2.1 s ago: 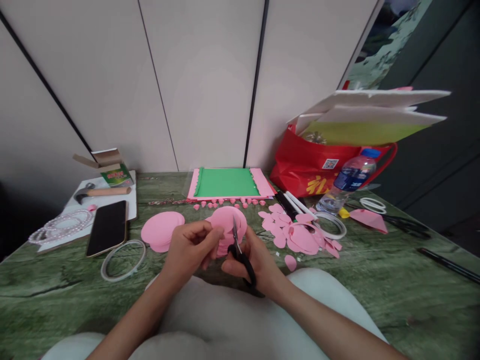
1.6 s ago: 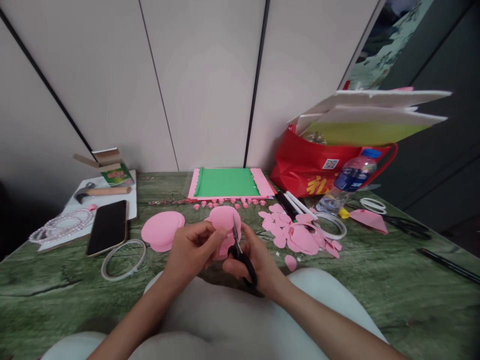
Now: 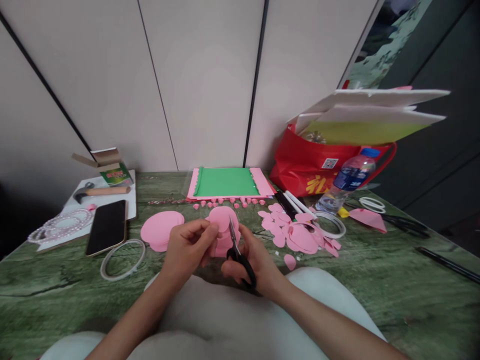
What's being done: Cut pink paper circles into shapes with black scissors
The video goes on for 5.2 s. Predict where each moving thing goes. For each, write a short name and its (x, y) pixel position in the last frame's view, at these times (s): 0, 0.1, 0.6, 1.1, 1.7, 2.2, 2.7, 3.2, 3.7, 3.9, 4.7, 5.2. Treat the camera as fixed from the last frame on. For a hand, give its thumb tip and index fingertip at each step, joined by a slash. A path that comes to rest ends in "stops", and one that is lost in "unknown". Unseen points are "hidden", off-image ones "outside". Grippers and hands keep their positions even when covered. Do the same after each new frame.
black-handled scissors: (237, 253) (237, 253) (235, 256) (237, 252) (237, 252) (236, 252) (237, 251) (254, 237) (278, 222) (290, 217) (243, 241) (239, 245)
pink paper spiral: (222, 222) (221, 222) (221, 224) (225, 224) (223, 226) (222, 229) (224, 240) (225, 248) (225, 248) (225, 248) (223, 245) (220, 243)
left hand: (217, 225)/(215, 246) (215, 224)/(214, 243) (222, 228)/(215, 255) (226, 233)/(217, 258) (220, 228)/(216, 252) (220, 228)/(214, 252) (222, 229)/(215, 254) (224, 229)/(222, 246) (183, 221)/(182, 218) (173, 230)/(170, 225) (168, 230)/(169, 231) (164, 221)/(166, 220)
right hand: (219, 267)/(225, 224) (218, 267)/(225, 225) (216, 274)/(221, 236) (219, 270)/(227, 225) (219, 267)/(227, 223) (218, 264)/(225, 226) (220, 258)/(225, 223) (234, 231)/(240, 217) (271, 209)/(272, 205) (282, 207)/(290, 201) (233, 246)/(233, 237) (226, 252)/(229, 244)

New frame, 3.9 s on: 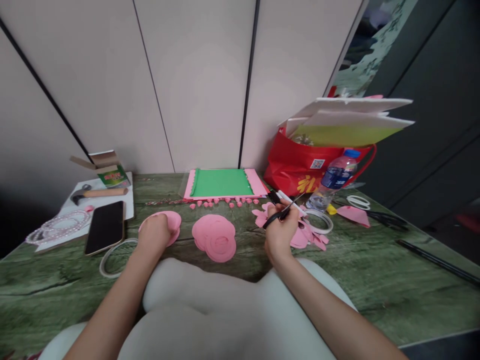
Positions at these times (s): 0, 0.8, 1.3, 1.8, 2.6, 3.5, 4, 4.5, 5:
black-handled scissors: (281, 214) (237, 237) (234, 241) (234, 236) (248, 221) (229, 239) (231, 238) stops
pink paper circle: (162, 226) (164, 226) (164, 227) (163, 227) (221, 211) (209, 205) stops
left hand: (170, 228)/(168, 224) (165, 229)/(166, 230) (162, 220)/(164, 219) (165, 216)/(164, 214) (217, 220)/(213, 224) (217, 222)/(217, 233) (220, 223)/(219, 240) stops
right hand: (273, 205)/(281, 199) (228, 242)/(228, 234) (221, 247)/(224, 240) (221, 247)/(223, 237) (232, 220)/(236, 213) (215, 256)/(217, 239) unknown

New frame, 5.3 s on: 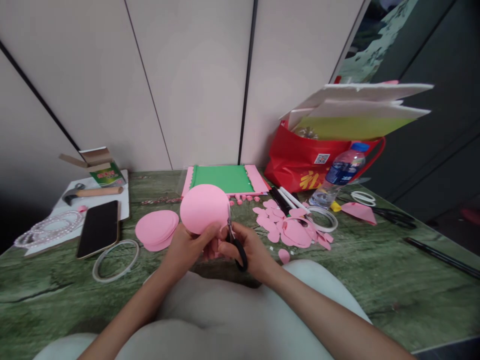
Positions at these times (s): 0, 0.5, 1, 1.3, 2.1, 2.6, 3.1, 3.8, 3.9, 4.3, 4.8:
left hand: (220, 226)/(219, 243) (223, 229)/(222, 243) (222, 228)/(220, 247) (222, 228)/(219, 246) (222, 229)/(218, 245) (221, 229)/(218, 246) (220, 226)/(216, 249) (223, 231)/(216, 248) (222, 231)/(215, 249) (220, 229)/(213, 251) (219, 225)/(213, 247)

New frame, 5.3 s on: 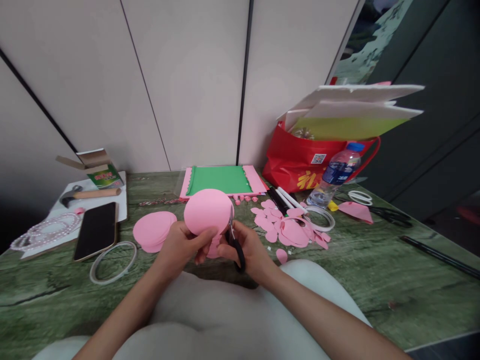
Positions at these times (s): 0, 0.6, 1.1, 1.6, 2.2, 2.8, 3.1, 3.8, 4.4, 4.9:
left hand: (218, 231)/(209, 252) (215, 228)/(206, 251) (216, 225)/(211, 246) (216, 230)/(206, 250) (215, 228)/(205, 248) (214, 226)/(208, 243) (214, 228)/(202, 248) (212, 228)/(203, 243) (212, 224)/(207, 238) (214, 231)/(201, 247)

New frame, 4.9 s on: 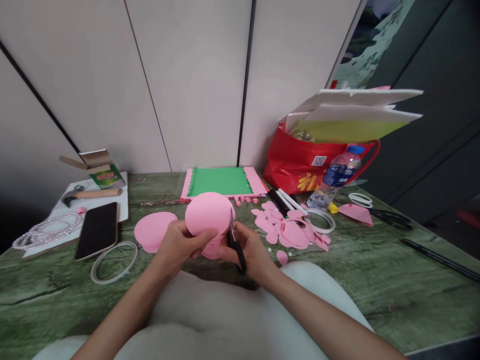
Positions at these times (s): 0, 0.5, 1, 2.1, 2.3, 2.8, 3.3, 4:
left hand: (216, 232)/(203, 247) (214, 229)/(203, 242) (214, 221)/(213, 239) (216, 232)/(203, 254) (215, 229)/(202, 252) (214, 224)/(215, 244) (218, 232)/(207, 251) (217, 232)/(207, 248)

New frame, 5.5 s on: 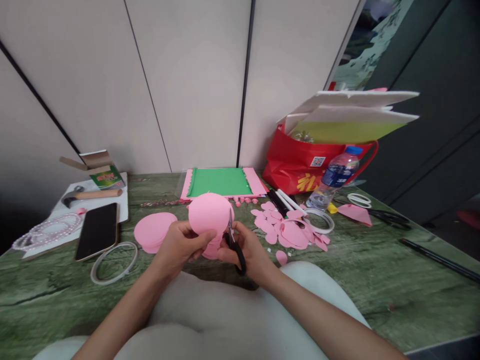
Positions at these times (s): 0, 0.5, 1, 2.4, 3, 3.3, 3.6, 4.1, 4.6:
left hand: (215, 231)/(207, 245) (215, 229)/(207, 243) (216, 227)/(206, 242) (213, 226)/(208, 238) (211, 223)/(207, 230) (215, 227)/(204, 243) (215, 230)/(202, 246) (217, 235)/(208, 245) (217, 234)/(207, 249)

